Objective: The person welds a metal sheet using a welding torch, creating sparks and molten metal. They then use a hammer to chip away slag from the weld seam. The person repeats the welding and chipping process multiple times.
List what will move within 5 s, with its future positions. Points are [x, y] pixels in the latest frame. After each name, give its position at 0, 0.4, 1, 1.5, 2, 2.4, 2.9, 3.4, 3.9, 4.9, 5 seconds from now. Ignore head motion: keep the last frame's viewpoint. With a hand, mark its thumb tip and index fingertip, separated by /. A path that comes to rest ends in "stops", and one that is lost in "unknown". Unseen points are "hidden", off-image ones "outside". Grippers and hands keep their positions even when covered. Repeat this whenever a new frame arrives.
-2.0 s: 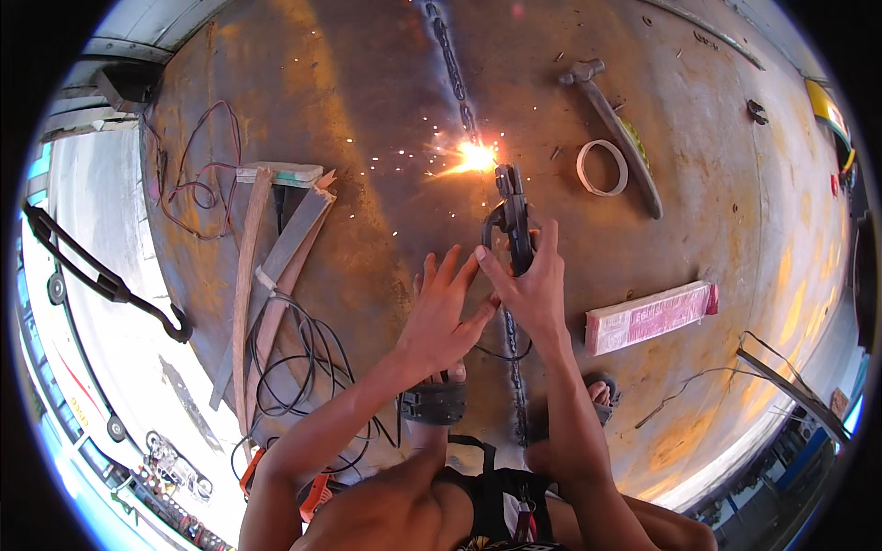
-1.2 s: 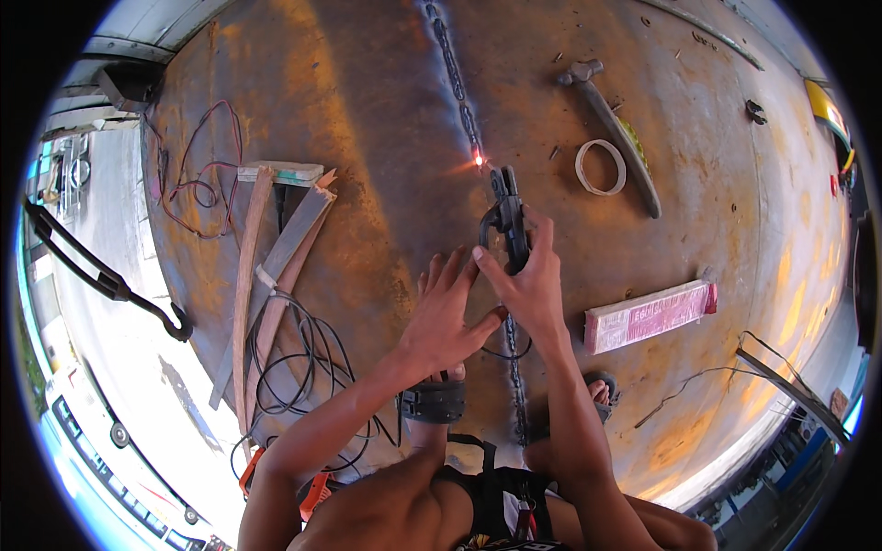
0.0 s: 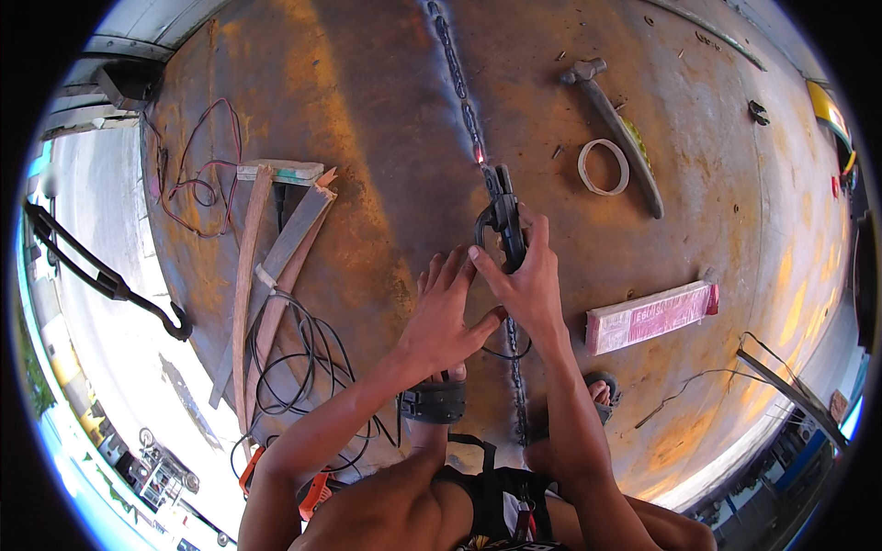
black welding electrode holder: [507, 225] [506, 223] [505, 224] [567, 230] [529, 240] [414, 236] [374, 249] [335, 242] [343, 238] [356, 249] [358, 250]
ball-peen hammer: [616, 128] [616, 128] [616, 128] [616, 128] [616, 128] [616, 128] [620, 128] [607, 114] [581, 190] [555, 215] [557, 216]
left hand: [497, 316]/[467, 253] [496, 316]/[469, 253] [495, 315]/[468, 254] [502, 312]/[482, 259] [467, 261]/[481, 262] [438, 261]/[419, 245] [414, 263]/[399, 249] [371, 252]/[354, 241] [381, 247]/[361, 234] [397, 265]/[375, 245] [399, 264]/[377, 244]
right hand: [476, 249]/[520, 210] [475, 249]/[518, 212] [472, 247]/[511, 209] [532, 245]/[581, 218] [497, 267]/[549, 226] [385, 364]/[438, 249] [632, 177]/[650, 150] [626, 163]/[630, 172] [573, 243]/[543, 258] [518, 271]/[507, 288] [523, 268]/[510, 285]

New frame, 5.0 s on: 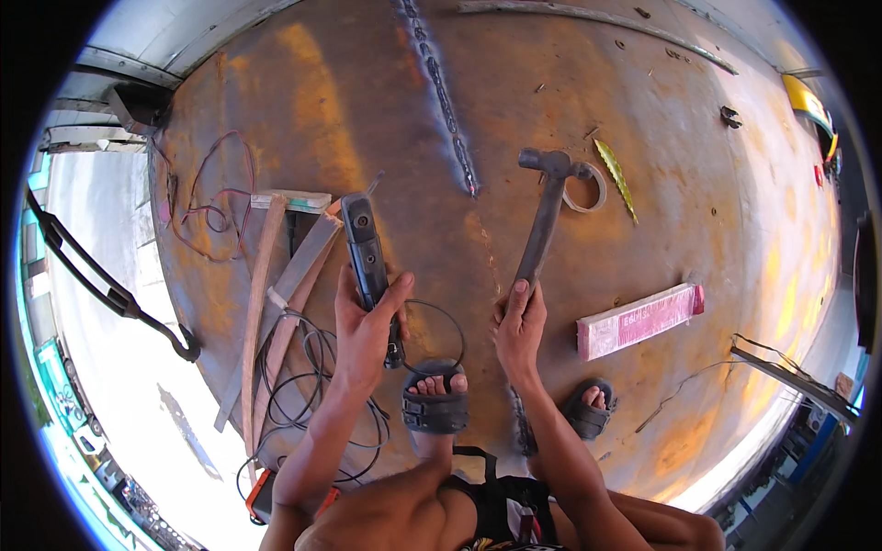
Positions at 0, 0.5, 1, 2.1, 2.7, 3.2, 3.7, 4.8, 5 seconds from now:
black welding electrode holder: [368, 267] [366, 259] [359, 256] [373, 250] stops
ball-peen hammer: [542, 231] [518, 235] [544, 184] [502, 164] [496, 177] [487, 158] [475, 147] [498, 142] [500, 152]
left hand: [405, 278]/[384, 263] [403, 270]/[383, 255] [396, 265]/[377, 252] [407, 262]/[390, 253] stops
right hand: [514, 280]/[504, 297] [516, 269]/[507, 290] [517, 226]/[507, 246] [491, 200]/[491, 228] [499, 195]/[498, 222] [494, 181]/[494, 209] [481, 168]/[483, 197] [489, 172]/[488, 201] [493, 180]/[493, 209]

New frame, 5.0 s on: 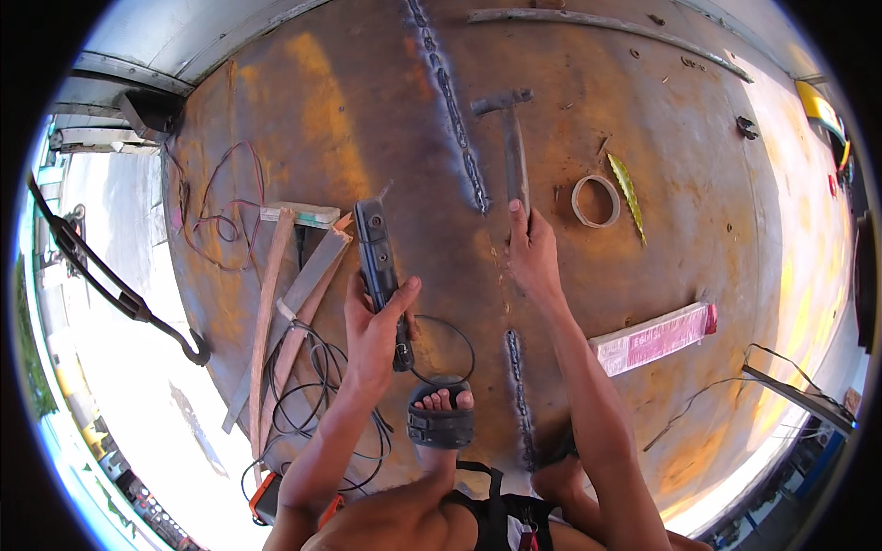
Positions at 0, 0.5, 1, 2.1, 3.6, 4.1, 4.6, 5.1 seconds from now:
black welding electrode holder: [380, 270] [380, 270] [378, 269] [374, 267] [378, 256] [367, 252] [367, 254] [373, 250]
ball-peen hammer: [517, 172] [513, 171] [509, 176] [508, 151] [522, 82] [481, 104] [478, 86] [480, 102]
left hand: [413, 281]/[398, 273] [412, 282]/[396, 273] [413, 281]/[395, 269] [410, 274]/[386, 271] [412, 270]/[382, 262] [402, 265]/[380, 258] [403, 268]/[376, 256] [409, 263]/[382, 256]
right hand: [509, 201]/[508, 230] [513, 196]/[508, 227] [520, 196]/[514, 227] [514, 164]/[508, 193] [495, 111]/[487, 144] [482, 114]/[484, 145] [479, 103]/[481, 137] [485, 110]/[492, 139]

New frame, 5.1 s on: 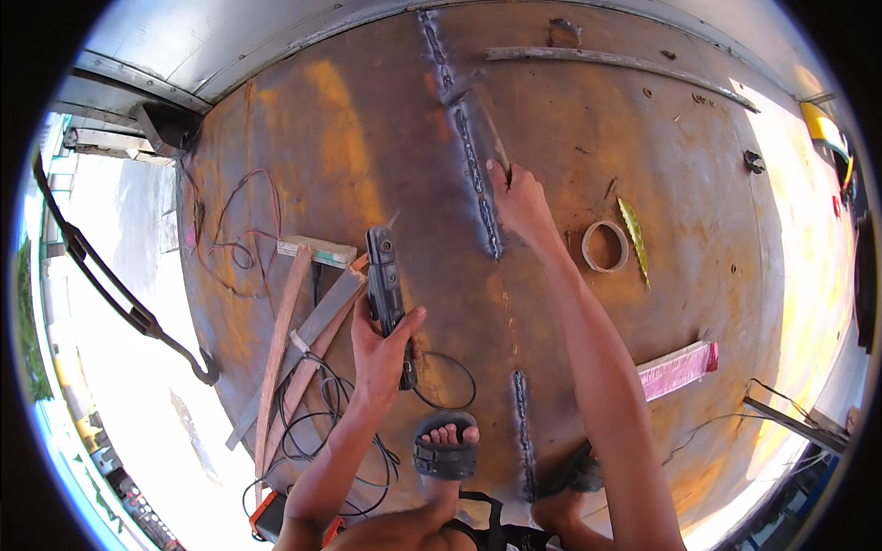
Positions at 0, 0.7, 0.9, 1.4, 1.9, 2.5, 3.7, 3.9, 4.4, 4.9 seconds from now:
ball-peen hammer: [493, 146] [497, 156] [528, 144] [500, 160] [513, 168] [511, 191] [505, 205] [525, 229] [568, 240] [523, 264]
right hand: [498, 155]/[504, 183] [501, 177]/[510, 208] [508, 180]/[513, 207] [507, 182]/[511, 214] [510, 188]/[512, 220] [519, 209]/[521, 238] [505, 241]/[513, 265] [529, 263]/[532, 283] [550, 256]/[545, 270] [522, 257]/[517, 286]

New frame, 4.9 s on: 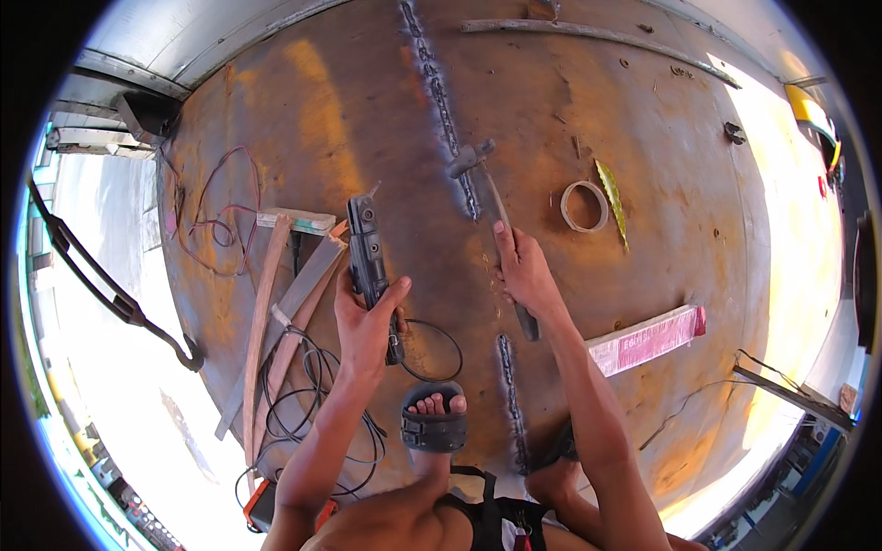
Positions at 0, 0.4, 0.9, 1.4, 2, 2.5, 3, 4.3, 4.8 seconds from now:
ball-peen hammer: [502, 225] [506, 223] [489, 230] [532, 222] [521, 228] [511, 236] [517, 231] [480, 247] [524, 249]
right hand: [500, 217]/[496, 248] [518, 210]/[507, 246] [490, 231]/[484, 265] [517, 227]/[500, 255] [519, 250]/[514, 248] [512, 253]/[515, 270] [508, 250]/[511, 269] [487, 271]/[497, 282] [521, 272]/[524, 292]

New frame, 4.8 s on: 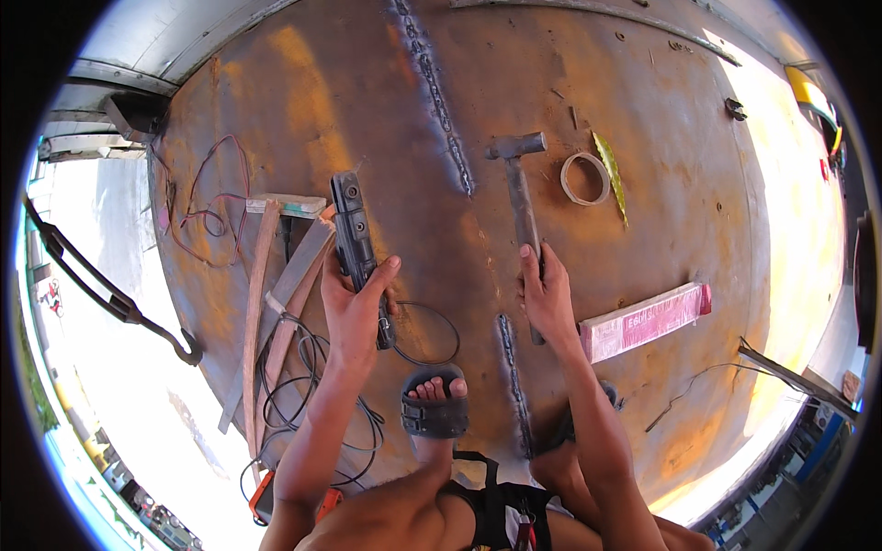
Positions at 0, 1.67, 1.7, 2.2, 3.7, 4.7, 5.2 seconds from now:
ball-peen hammer: [525, 225] [511, 252] [516, 251] [513, 200] [480, 138] [505, 87] [483, 80]
right hand: [523, 248]/[526, 269] [512, 271]/[522, 284] [516, 272]/[524, 286] [508, 225]/[517, 246] [483, 156]/[504, 172] [487, 104]/[501, 134] [467, 89]/[478, 122]

